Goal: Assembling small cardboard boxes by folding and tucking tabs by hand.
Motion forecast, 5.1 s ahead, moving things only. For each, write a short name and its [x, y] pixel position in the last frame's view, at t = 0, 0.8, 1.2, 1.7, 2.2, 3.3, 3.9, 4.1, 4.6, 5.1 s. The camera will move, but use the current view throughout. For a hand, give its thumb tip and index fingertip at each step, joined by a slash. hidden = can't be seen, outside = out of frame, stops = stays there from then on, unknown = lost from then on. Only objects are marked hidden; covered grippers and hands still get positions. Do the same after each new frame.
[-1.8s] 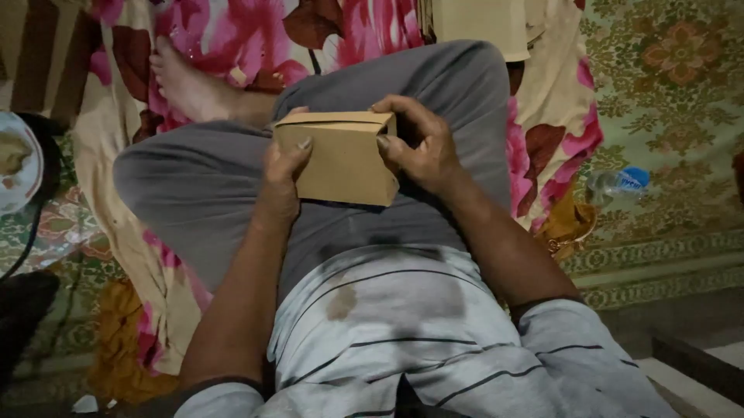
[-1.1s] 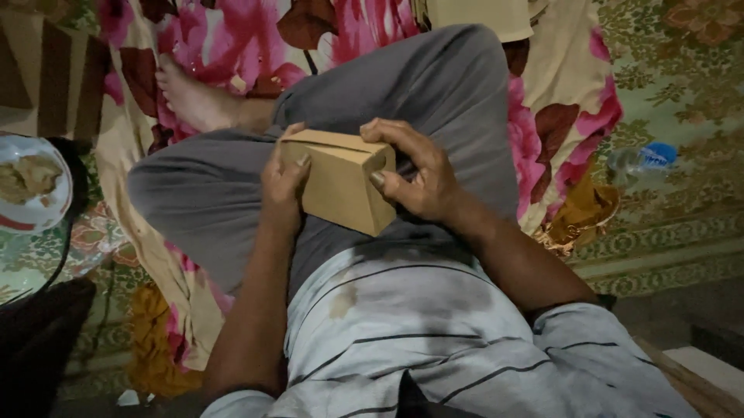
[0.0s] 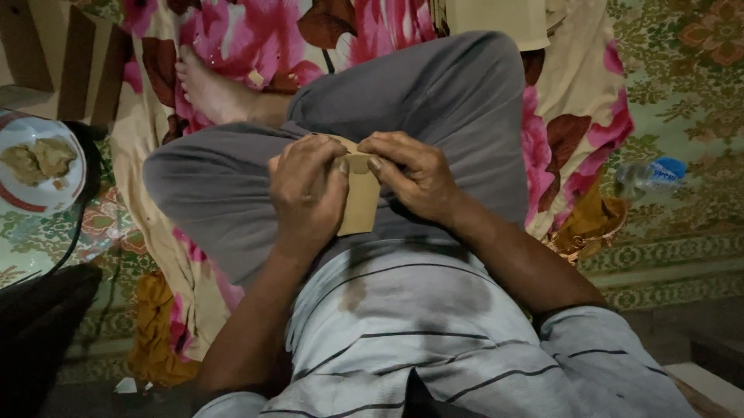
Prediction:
left hand: [343, 156]/[348, 147] [329, 153]/[341, 147] [331, 150]/[340, 145] [333, 145]/[339, 138] [339, 150]/[344, 140] [353, 154]/[358, 149] [353, 159]/[357, 148] [354, 164]/[355, 150] [349, 178]/[348, 151] [360, 177]/[351, 159]
right hand: [374, 159]/[363, 142] [376, 153]/[365, 138] [376, 154]/[366, 139] [374, 158]/[369, 138] [372, 156]/[372, 138] [353, 172]/[361, 172] [401, 150]/[393, 130] [399, 154]/[382, 150] [388, 159]/[377, 154] [369, 176]/[378, 144]

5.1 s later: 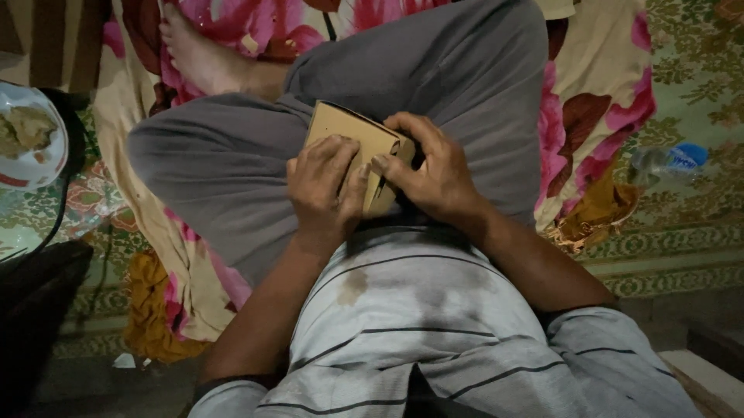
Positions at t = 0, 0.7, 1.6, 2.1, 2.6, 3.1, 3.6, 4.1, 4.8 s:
small brown cardboard box: [358, 158] [362, 159] [361, 161] [360, 178] [366, 197] [369, 202] [380, 180] [89, 36] hidden
left hand: [368, 161]/[360, 140] [299, 142]/[292, 104] [317, 155]/[301, 106] [306, 142]/[326, 131] [321, 162]/[333, 162] [327, 170]/[338, 177] [349, 186]/[329, 148] [47, 92]/[74, 78] [188, 135]/[147, 125]
right hand: [378, 160]/[389, 125] [407, 149]/[396, 120] [415, 123]/[396, 111] [402, 133]/[382, 123] [399, 149]/[384, 142] [401, 155]/[387, 153] [422, 132]/[405, 128] [443, 108]/[422, 98] [401, 143]/[392, 134]

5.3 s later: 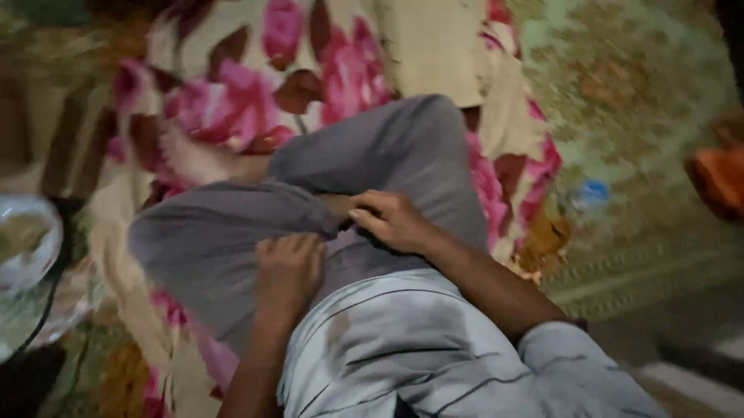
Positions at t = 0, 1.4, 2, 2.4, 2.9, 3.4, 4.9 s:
flat die-cut cardboard box blank: [434, 44] [439, 56] [473, 60] [541, 50] [502, 128] [408, 173] [370, 153]
left hand: [324, 246]/[319, 238] [322, 243]/[315, 236] [321, 247]/[315, 240] [318, 250]/[312, 239] [311, 245]/[309, 229] [318, 194]/[319, 186] [306, 207]/[307, 210]
right hand: [354, 213]/[347, 206] [495, 94]/[494, 97] [492, 119]/[498, 122] [599, 42]/[596, 26] [695, 147]/[667, 138] [496, 145]/[498, 149] [473, 162]/[488, 138]

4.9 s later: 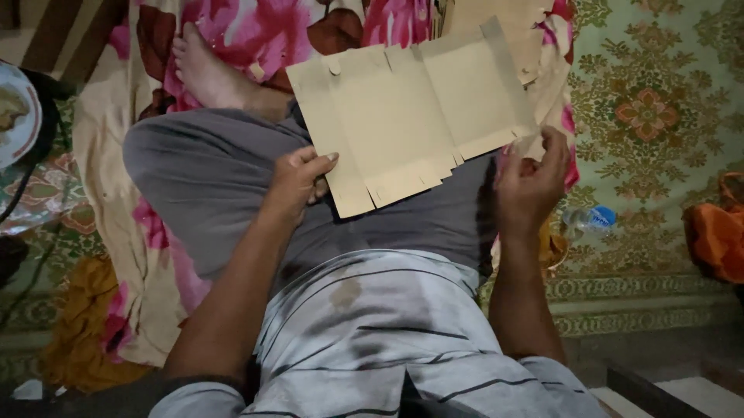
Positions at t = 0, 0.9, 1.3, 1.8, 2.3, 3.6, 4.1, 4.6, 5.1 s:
flat die-cut cardboard box blank: [413, 116] [392, 102] [396, 102] [400, 106] [406, 101] [410, 104] [402, 103] stops
left hand: [332, 158]/[330, 162] [345, 179]/[344, 187] [346, 175]/[347, 179] [357, 190]/[354, 181] [345, 165]/[350, 178] [355, 192]/[363, 170] [347, 182]/[349, 175] [340, 179]/[345, 174] [348, 186]/[350, 179]
right hand: [516, 150]/[541, 128] [411, 176]/[403, 174] [408, 172]/[399, 173] [406, 174]/[394, 173] [393, 178]/[385, 179] [389, 175]/[378, 172] [403, 178]/[404, 150] [408, 175]/[404, 153] [373, 174]/[369, 174]

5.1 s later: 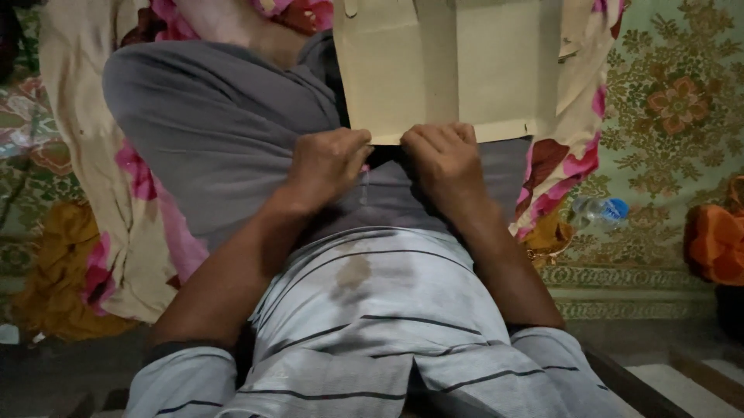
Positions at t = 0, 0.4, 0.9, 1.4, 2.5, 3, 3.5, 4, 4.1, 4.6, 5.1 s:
flat die-cut cardboard box blank: [444, 65] [445, 65] [438, 64] [431, 63] [370, 33] [414, 37] [424, 54] [425, 54] [427, 56] [431, 64] [432, 66]
left hand: [366, 147]/[369, 140] [364, 146]/[373, 141] [370, 146]/[368, 145] [371, 137]/[370, 147] [328, 101]/[337, 115] [343, 116]/[350, 124] [363, 133]/[368, 137] [365, 141]/[361, 150] [371, 145]/[365, 151] [373, 165]/[375, 158] [373, 170]/[377, 162]
right hand: [399, 139]/[394, 138] [388, 148]/[390, 140] [382, 140]/[379, 143] [378, 143]/[380, 141] [411, 116]/[411, 103] [399, 127]/[400, 128] [396, 142]/[409, 149] [402, 144]/[408, 150] [394, 151]/[401, 152] [346, 26]/outside [318, 45]/[323, 25]

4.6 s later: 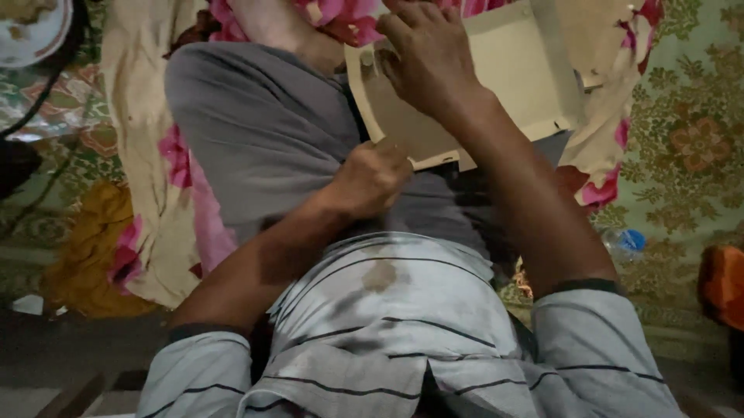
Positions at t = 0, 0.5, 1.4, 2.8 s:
flat die-cut cardboard box blank: [465, 87] [464, 89] [464, 97] [483, 91]
left hand: [400, 177]/[404, 170] [400, 181]/[404, 174] [401, 174]/[417, 160] [144, 97]/[120, 82]
right hand: [389, 48]/[385, 24] [359, 63]/[365, 46] [394, 111]/[390, 91] [431, 161]/[433, 154]

